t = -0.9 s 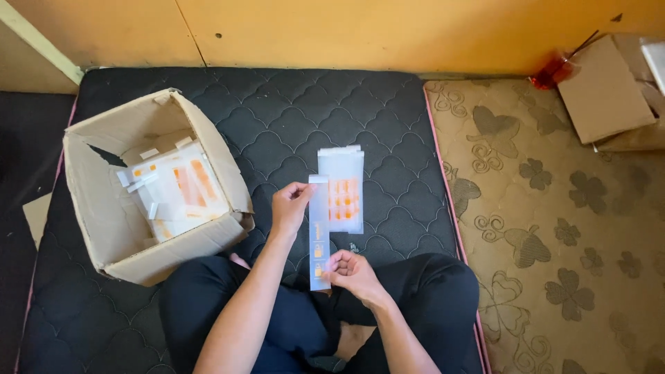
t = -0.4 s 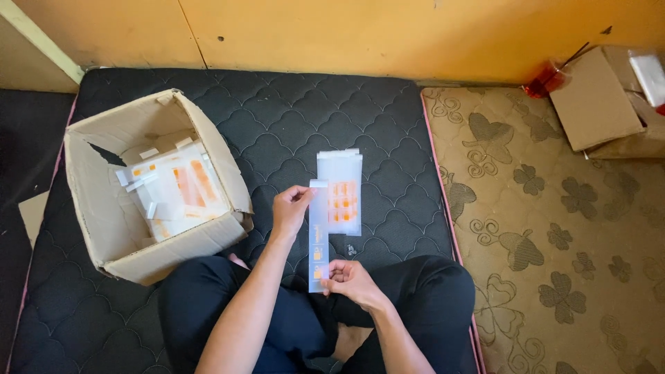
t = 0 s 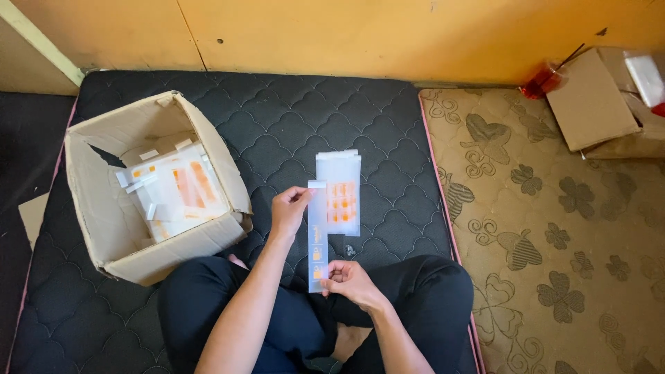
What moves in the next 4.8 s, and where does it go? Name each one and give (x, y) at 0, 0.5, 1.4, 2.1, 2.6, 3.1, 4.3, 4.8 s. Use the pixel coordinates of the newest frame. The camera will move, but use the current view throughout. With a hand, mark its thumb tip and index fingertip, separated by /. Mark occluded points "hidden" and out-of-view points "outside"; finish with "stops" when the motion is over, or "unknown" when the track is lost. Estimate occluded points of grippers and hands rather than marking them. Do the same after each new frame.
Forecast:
narrow translucent plastic sleeve with orange print: (318, 236) (319, 235) (358, 244) (329, 231) (327, 229) (327, 229) (340, 248) (337, 244)
left hand: (312, 192)/(315, 194) (311, 191)/(314, 193) (338, 253)/(334, 254) (290, 236)/(288, 238) (291, 232)/(293, 234) (288, 232)/(288, 234) (347, 245)/(348, 240) (337, 195)/(338, 190)
right hand: (319, 283)/(322, 280) (321, 280)/(324, 276) (338, 247)/(342, 254) (368, 229)/(368, 233) (368, 229)/(366, 231) (367, 228)/(365, 230) (340, 249)/(341, 245) (335, 257)/(336, 257)

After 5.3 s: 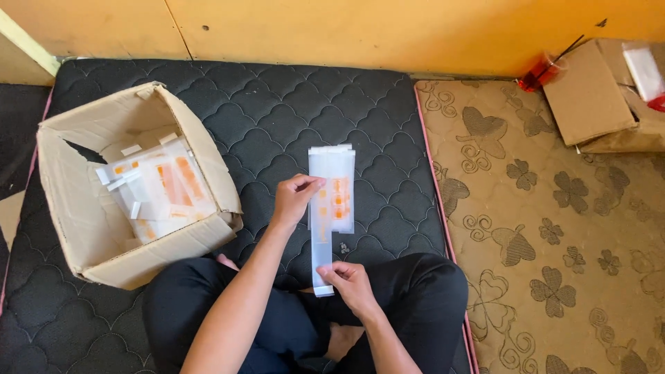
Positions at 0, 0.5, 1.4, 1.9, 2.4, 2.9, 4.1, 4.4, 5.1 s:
narrow translucent plastic sleeve with orange print: (321, 237) (319, 236) (317, 238) (339, 241) (331, 237) (322, 247) (317, 248) (316, 250) (321, 183)
left hand: (324, 183)/(324, 182) (318, 183)/(319, 183) (314, 187)/(315, 187) (336, 233)/(339, 226) (340, 207)/(328, 220) (329, 202)/(331, 198) (320, 202)/(321, 202) (315, 204)/(317, 211) (320, 147)/(318, 148)
right hand: (321, 269)/(321, 280) (319, 274)/(316, 273) (319, 278)/(316, 278) (346, 223)/(337, 234) (342, 220)/(325, 215) (331, 253)/(313, 257) (324, 292)/(320, 285) (319, 293)/(319, 287) (328, 219)/(327, 213)

